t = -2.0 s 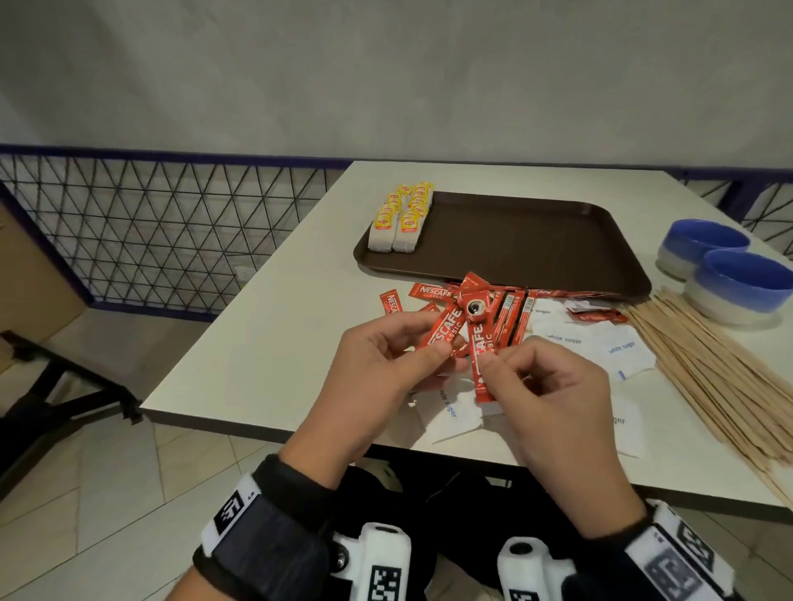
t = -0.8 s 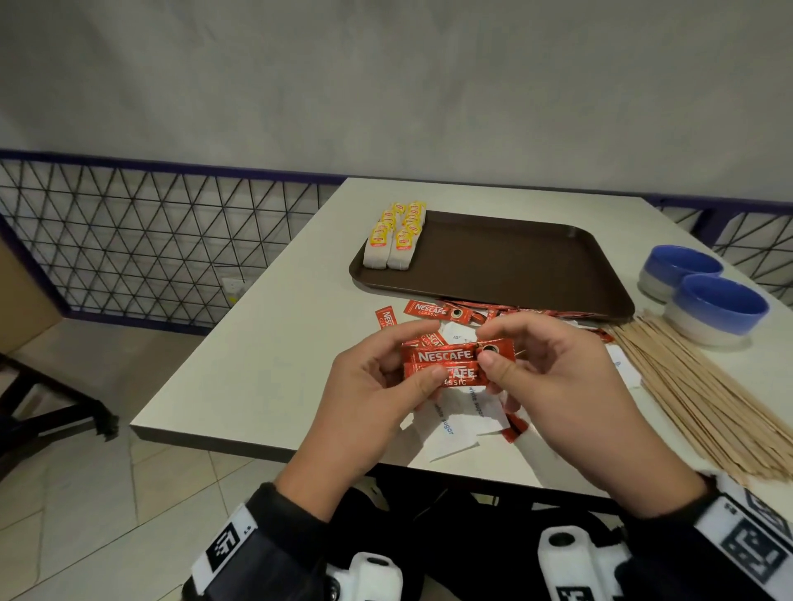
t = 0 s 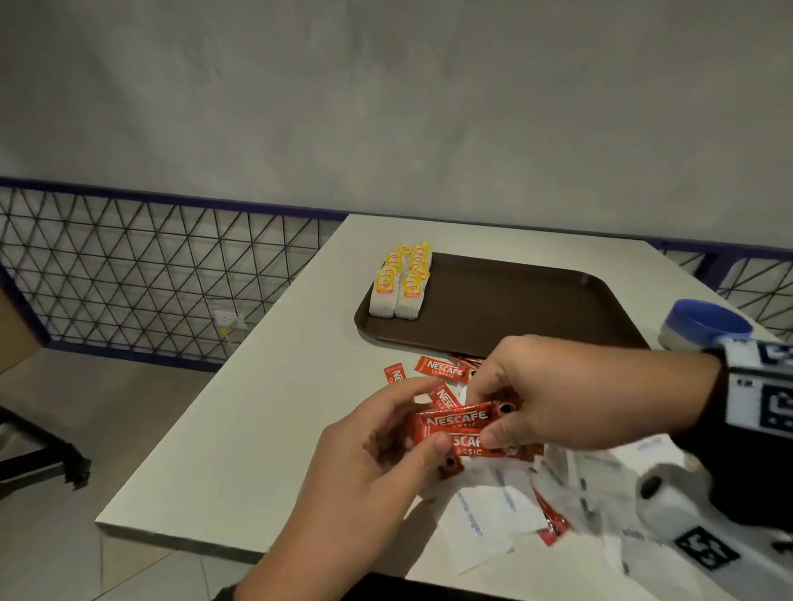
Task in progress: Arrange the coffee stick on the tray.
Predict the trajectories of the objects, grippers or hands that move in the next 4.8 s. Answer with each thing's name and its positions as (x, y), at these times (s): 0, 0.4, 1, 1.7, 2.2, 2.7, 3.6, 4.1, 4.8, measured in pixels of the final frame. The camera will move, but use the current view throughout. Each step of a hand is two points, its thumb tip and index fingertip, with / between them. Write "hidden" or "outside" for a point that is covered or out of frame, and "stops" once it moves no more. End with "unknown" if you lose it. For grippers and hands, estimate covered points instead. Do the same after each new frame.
red Nescafe coffee stick: (463, 419) hidden hidden hidden hidden (455, 263) stops
red Nescafe coffee stick: (471, 445) hidden hidden hidden hidden (453, 269) stops
red Nescafe coffee stick: (445, 369) (445, 369) (445, 369) (445, 369) (445, 369) (445, 369) (411, 400) (382, 427) (444, 453)
red Nescafe coffee stick: (396, 378) (396, 378) (396, 378) (396, 378) (396, 378) (396, 378) (399, 388) (341, 403) (408, 442)

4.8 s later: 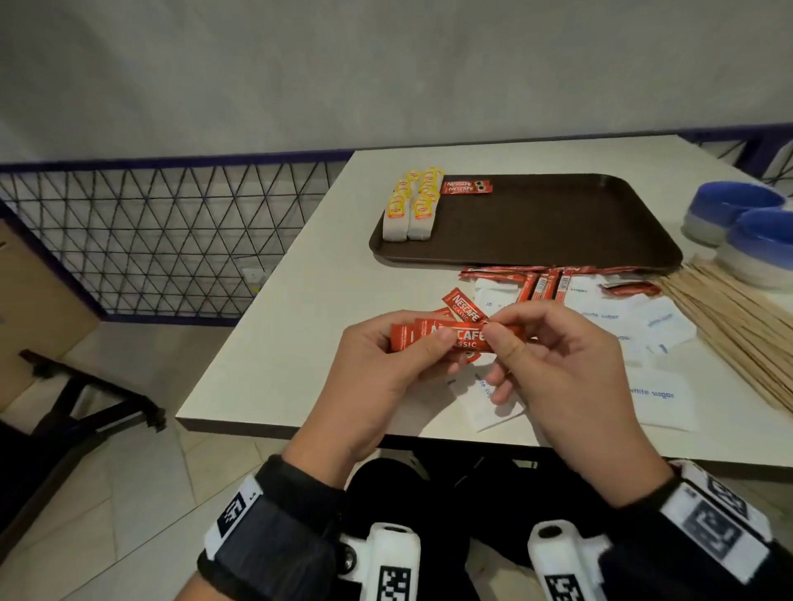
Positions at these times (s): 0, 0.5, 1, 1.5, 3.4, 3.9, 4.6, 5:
red Nescafe coffee stick: (458, 336) (471, 345) (480, 316) (472, 328) hidden hidden hidden hidden
red Nescafe coffee stick: (428, 337) (457, 351) (464, 356) (463, 357) hidden hidden hidden hidden
left hand: (447, 335)/(451, 326) (455, 345)/(453, 312) (457, 357)/(446, 300) (458, 351)/(448, 300) unknown
right hand: (491, 332)/(489, 325) (490, 345)/(496, 321) (518, 325)/(517, 316) (506, 334)/(501, 320) unknown

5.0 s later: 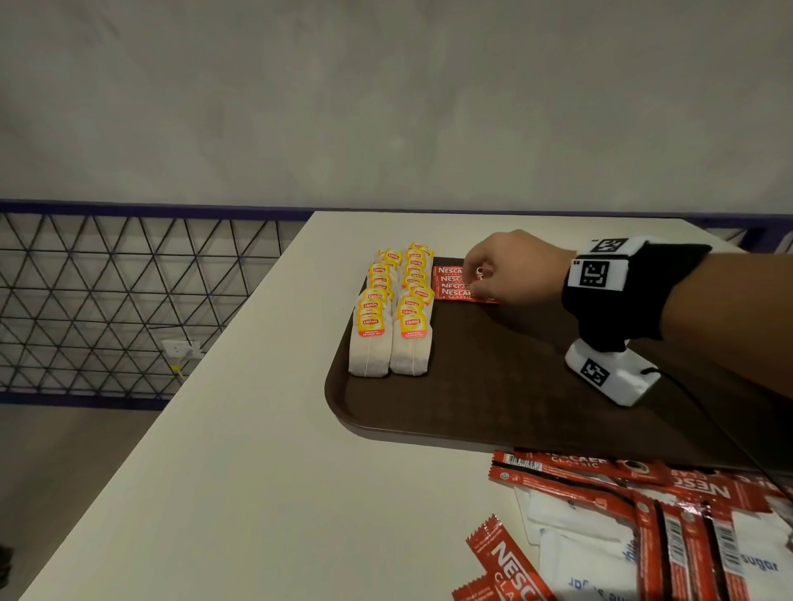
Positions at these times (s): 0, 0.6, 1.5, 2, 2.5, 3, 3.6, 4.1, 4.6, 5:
red Nescafe coffee stick: (513, 570) (513, 570) (513, 570) (513, 570) (513, 570) (484, 579) outside outside outside outside
red Nescafe coffee stick: (475, 591) (475, 591) (475, 591) (475, 591) (475, 591) (452, 516) (471, 600) outside outside outside

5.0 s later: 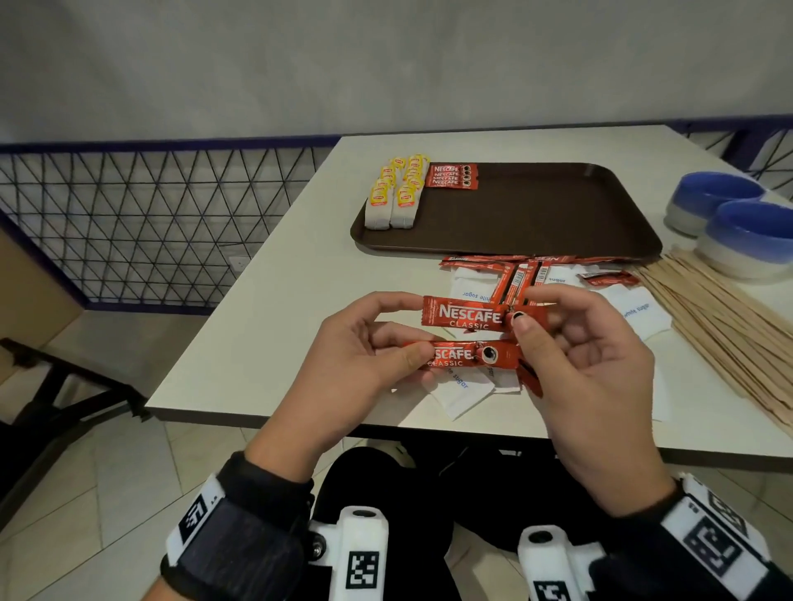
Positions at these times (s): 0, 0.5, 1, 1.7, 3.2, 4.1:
red Nescafe coffee stick: (483, 315) (464, 330) (459, 331) (461, 329) hidden hidden
left hand: (429, 350)/(426, 307) (421, 343)/(425, 312) (412, 329)/(415, 304) (428, 349)/(395, 265) unknown
right hand: (522, 325)/(524, 298) (501, 336)/(494, 310) (485, 341)/(484, 320) (502, 335)/(489, 317) unknown

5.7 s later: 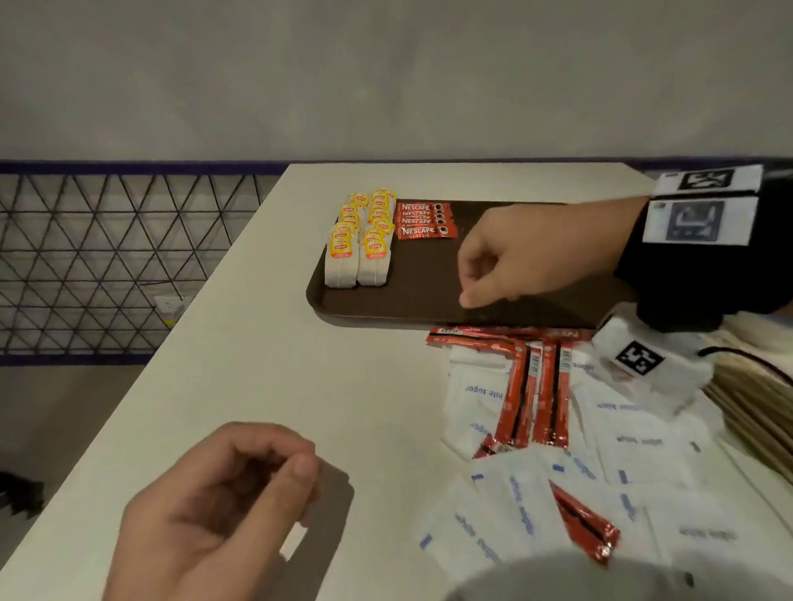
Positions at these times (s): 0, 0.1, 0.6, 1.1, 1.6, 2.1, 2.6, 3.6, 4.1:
red Nescafe coffee stick: (473, 341) (473, 341) (468, 344) (446, 324) (471, 539) (465, 502) (474, 522) (520, 486) (491, 516)
red Nescafe coffee stick: (493, 331) (490, 329) (473, 317) (451, 301) (506, 476) (479, 506) (463, 490) (465, 516) (475, 539)
left hand: (323, 499)/(324, 502) (311, 482)/(311, 484) (304, 461)/(313, 484) (316, 465)/(326, 470) (442, 520)/(435, 497) (418, 494)/(400, 432) (439, 534)/(410, 429) (461, 552)/(424, 433) (473, 580)/(440, 454)
right hand: (453, 299)/(472, 301) (460, 337)/(479, 328) (482, 347)/(483, 343) (466, 329)/(440, 307) (507, 520)/(514, 503) (510, 533)/(488, 509) (504, 542)/(513, 467) (564, 510)/(541, 496) (519, 510)/(508, 520)

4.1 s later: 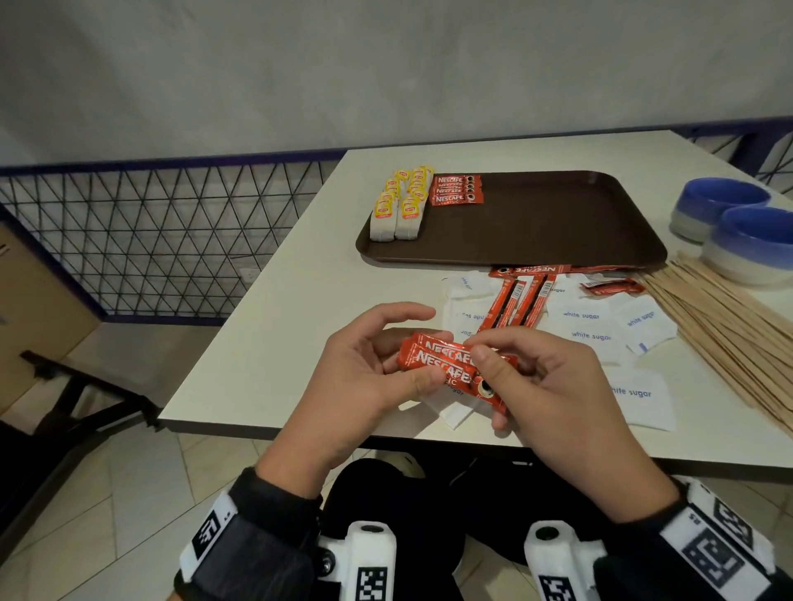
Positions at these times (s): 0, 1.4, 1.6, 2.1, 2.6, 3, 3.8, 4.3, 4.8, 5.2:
red Nescafe coffee stick: (460, 354) (440, 345) (438, 343) (459, 191) hidden hidden hidden hidden (452, 196) (452, 196)
red Nescafe coffee stick: (451, 372) (438, 363) (436, 361) (459, 204) hidden hidden hidden hidden (452, 203) (452, 203)
left hand: (441, 377)/(429, 316) (429, 366)/(422, 328) (434, 372)/(422, 332) (427, 367)/(421, 309) unknown
right hand: (476, 350)/(466, 349) (473, 371)/(456, 339) (466, 356)/(439, 325) (475, 201)/(469, 188) unknown

